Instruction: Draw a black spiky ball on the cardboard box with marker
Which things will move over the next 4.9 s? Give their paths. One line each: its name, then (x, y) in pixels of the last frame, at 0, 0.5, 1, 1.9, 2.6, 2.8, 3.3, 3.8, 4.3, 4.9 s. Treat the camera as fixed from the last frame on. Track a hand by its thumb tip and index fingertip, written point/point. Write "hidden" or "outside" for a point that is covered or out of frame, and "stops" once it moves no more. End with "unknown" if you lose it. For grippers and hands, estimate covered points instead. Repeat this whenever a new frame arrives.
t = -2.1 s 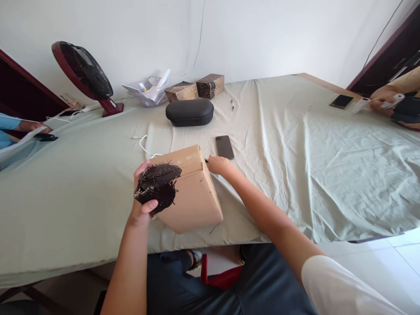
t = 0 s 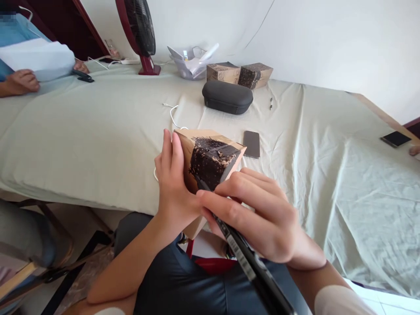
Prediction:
cardboard box with black spiky drawing: (207, 166) (206, 166) (200, 167) (204, 168) (223, 176) (222, 175) (217, 167) (215, 164) (212, 165) (212, 167)
black marker pen: (246, 255) (242, 249) (275, 229) (297, 153) (291, 159) (285, 153) (283, 139) (283, 140) (295, 140) (280, 145)
left hand: (201, 167)/(178, 132) (213, 177)/(175, 129) (217, 182)/(167, 125) (210, 184)/(166, 127) (219, 205)/(207, 140) (220, 206)/(206, 140) (212, 200)/(182, 134) (206, 199)/(177, 135) (199, 196)/(172, 133) (200, 194)/(176, 136)
right hand: (208, 204)/(197, 204) (207, 198)/(209, 211) (226, 190)/(225, 206) (254, 148)/(257, 158) (244, 159)/(244, 162) (245, 153)/(247, 159) (254, 145)/(260, 151) (260, 146)/(266, 153) (270, 137)/(274, 147) (255, 148)/(260, 156)

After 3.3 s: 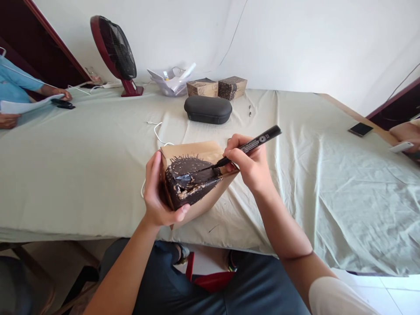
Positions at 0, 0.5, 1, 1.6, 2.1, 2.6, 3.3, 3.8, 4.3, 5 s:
cardboard box with black spiky drawing: (194, 179) (191, 177) (191, 178) (191, 179) (190, 179) (189, 178) (174, 182) (181, 173) (204, 162) (204, 161)
black marker pen: (248, 147) (248, 148) (257, 146) (246, 152) (246, 152) (250, 155) (219, 157) (218, 155) (273, 196) (264, 263)
black marker cap: hidden hidden hidden hidden hidden hidden (212, 158) (212, 155) (256, 188) (198, 234)
left hand: (195, 212)/(158, 154) (190, 212)/(153, 155) (182, 211)/(150, 152) (184, 208)/(154, 155) (183, 209)/(153, 156) (181, 207)/(151, 156) (168, 210)/(131, 170) (166, 199)/(141, 159) (191, 181)/(175, 149) (187, 227)/(191, 233)
right hand: (225, 155)/(231, 160) (230, 155)/(236, 161) (236, 147)/(242, 155) (226, 158)/(230, 164) (225, 157)/(231, 164) (228, 150)/(232, 162) (219, 166)/(214, 154) (218, 161)/(215, 154) (258, 193)/(269, 188) (260, 262)/(236, 248)

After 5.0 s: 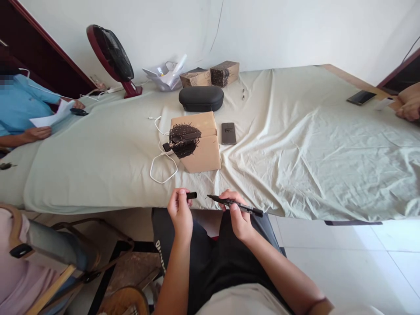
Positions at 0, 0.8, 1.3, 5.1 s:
cardboard box with black spiky drawing: (195, 142) (195, 142) (195, 142) (202, 148)
black marker pen: (236, 206) (263, 255) (230, 143) hidden
dark smartphone: (228, 133) (228, 133) (228, 133) (222, 168)
left hand: (181, 189)/(187, 196) (226, 223)/(230, 218) (188, 189)/(188, 187) (201, 168)/(202, 164)
right hand: (232, 204)/(218, 199) (244, 242)/(236, 243) (232, 147)/(222, 138) (226, 163)/(211, 172)

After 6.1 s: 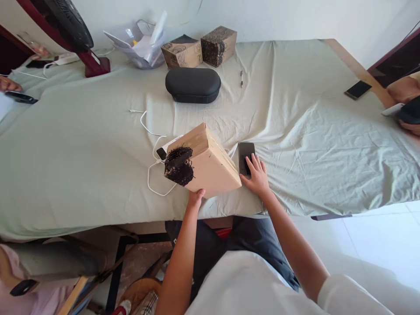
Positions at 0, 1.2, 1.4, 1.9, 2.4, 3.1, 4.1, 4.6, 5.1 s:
cardboard box with black spiky drawing: (202, 161) (231, 216) (233, 224) (222, 199) (208, 162) (233, 191) (207, 183) (222, 208) (214, 179)
dark smartphone: (246, 157) (257, 157) stops
left hand: (204, 187)/(201, 177) (201, 246)/(189, 219) (205, 252)/(196, 233) (203, 226)/(188, 199) unknown
right hand: (242, 175)/(247, 159) (271, 270)/(271, 198) (272, 277)/(272, 205) (266, 238)/(259, 181) (253, 198)/(260, 141) (251, 233)/(285, 169) (238, 218)/(267, 171) (240, 217)/(278, 187) (245, 197)/(252, 163)

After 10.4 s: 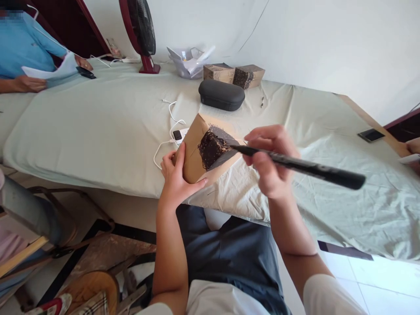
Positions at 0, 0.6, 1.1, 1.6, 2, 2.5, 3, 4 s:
cardboard box with black spiky drawing: (209, 149) (199, 147) (202, 148) (202, 149) (197, 151) (196, 153) (194, 156) (194, 160)
black marker pen: (299, 165) (228, 165) (242, 179) (232, 190) (227, 180) (234, 170) (246, 159) (222, 127)
left hand: (208, 180)/(184, 143) (210, 178)/(188, 144) (207, 180)/(182, 145) (202, 180)/(175, 145) (193, 181)/(165, 145) (189, 180)/(164, 146) (185, 181)/(163, 148) (186, 186)/(167, 150)
right hand: (247, 145)/(241, 142) (210, 154)/(206, 153) (219, 165)/(215, 167) (211, 175)/(207, 179) (210, 172)/(206, 173) (215, 163)/(213, 163) (224, 151)/(223, 150) (196, 132)/(198, 137)

